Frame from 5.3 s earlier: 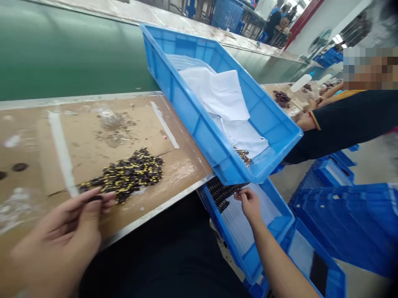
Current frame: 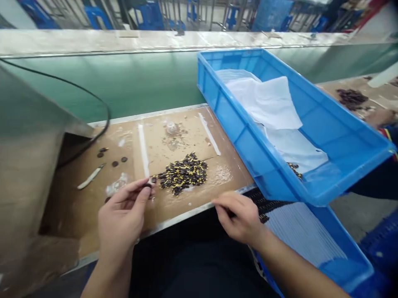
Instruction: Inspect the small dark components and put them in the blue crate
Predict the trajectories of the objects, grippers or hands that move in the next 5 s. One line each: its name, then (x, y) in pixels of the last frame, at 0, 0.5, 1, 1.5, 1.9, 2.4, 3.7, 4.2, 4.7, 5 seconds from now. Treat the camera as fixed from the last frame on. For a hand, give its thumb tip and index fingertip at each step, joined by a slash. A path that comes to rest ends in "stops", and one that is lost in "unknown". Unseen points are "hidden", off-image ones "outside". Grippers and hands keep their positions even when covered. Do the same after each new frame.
small dark round disc: (148, 185) (125, 202) (124, 167) hidden hidden hidden (144, 139) (146, 138) (140, 139) (141, 138)
small black and yellow component: hidden hidden hidden (174, 121) (172, 119) (169, 119) (164, 134) (151, 134) (144, 137) (144, 137)
left hand: (150, 187)/(145, 180) (123, 206)/(124, 197) (127, 168)/(128, 165) (160, 142)/(164, 139) (153, 142)/(157, 140) (154, 143)/(157, 140) (143, 139)/(147, 140) (145, 140)/(146, 138) (138, 140)/(138, 139) (139, 141)/(138, 140)
right hand: (221, 208)/(212, 203) (158, 176)/(156, 177) (153, 162)/(153, 166) (173, 120)/(173, 118) (173, 118)/(173, 116) (171, 116)/(168, 116) (164, 128)/(163, 129) (154, 133)/(154, 132) (150, 143)/(146, 135) (149, 144)/(145, 137)

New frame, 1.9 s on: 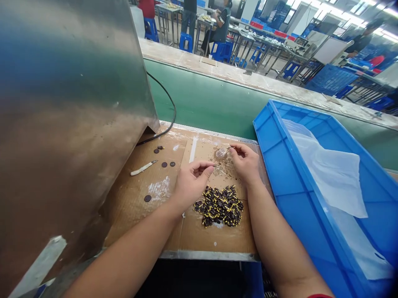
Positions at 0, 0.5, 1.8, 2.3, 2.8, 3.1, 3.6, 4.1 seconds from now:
small black and yellow component: (229, 148) (227, 148) (229, 167) (223, 165) (218, 166) stops
left hand: (214, 168)/(215, 165) (214, 169)/(216, 166) (209, 162)/(208, 163) (213, 167)/(211, 163) (209, 165)/(207, 163) (210, 166)/(207, 163) (212, 167)/(210, 163) (213, 169)/(214, 162)
right hand: (231, 149)/(230, 146) (231, 147)/(227, 145) (233, 162)/(228, 161) (227, 166)/(224, 163) (220, 173)/(220, 165) (219, 174)/(219, 167) (219, 173)/(218, 167) (221, 172)/(217, 167)

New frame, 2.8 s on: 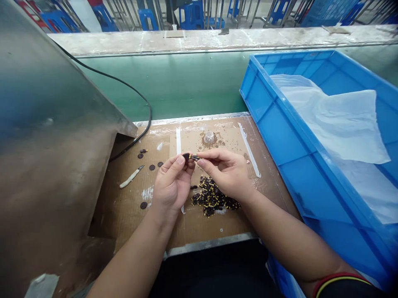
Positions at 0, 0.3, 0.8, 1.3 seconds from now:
left hand: (186, 158)/(185, 156) (187, 159)/(185, 156) (190, 160)/(187, 156) (194, 161)/(193, 153)

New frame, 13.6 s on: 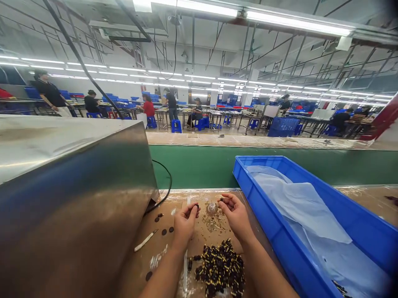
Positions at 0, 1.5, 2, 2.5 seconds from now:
small black and yellow component: (221, 199) (213, 201) (218, 199) (208, 211)
left hand: (198, 207)/(197, 205) (198, 206)/(199, 203) (199, 208)/(199, 204) (203, 213)/(205, 208)
right hand: (219, 203)/(221, 197) (214, 201)/(210, 199) (220, 200)/(218, 198) (211, 211)/(208, 212)

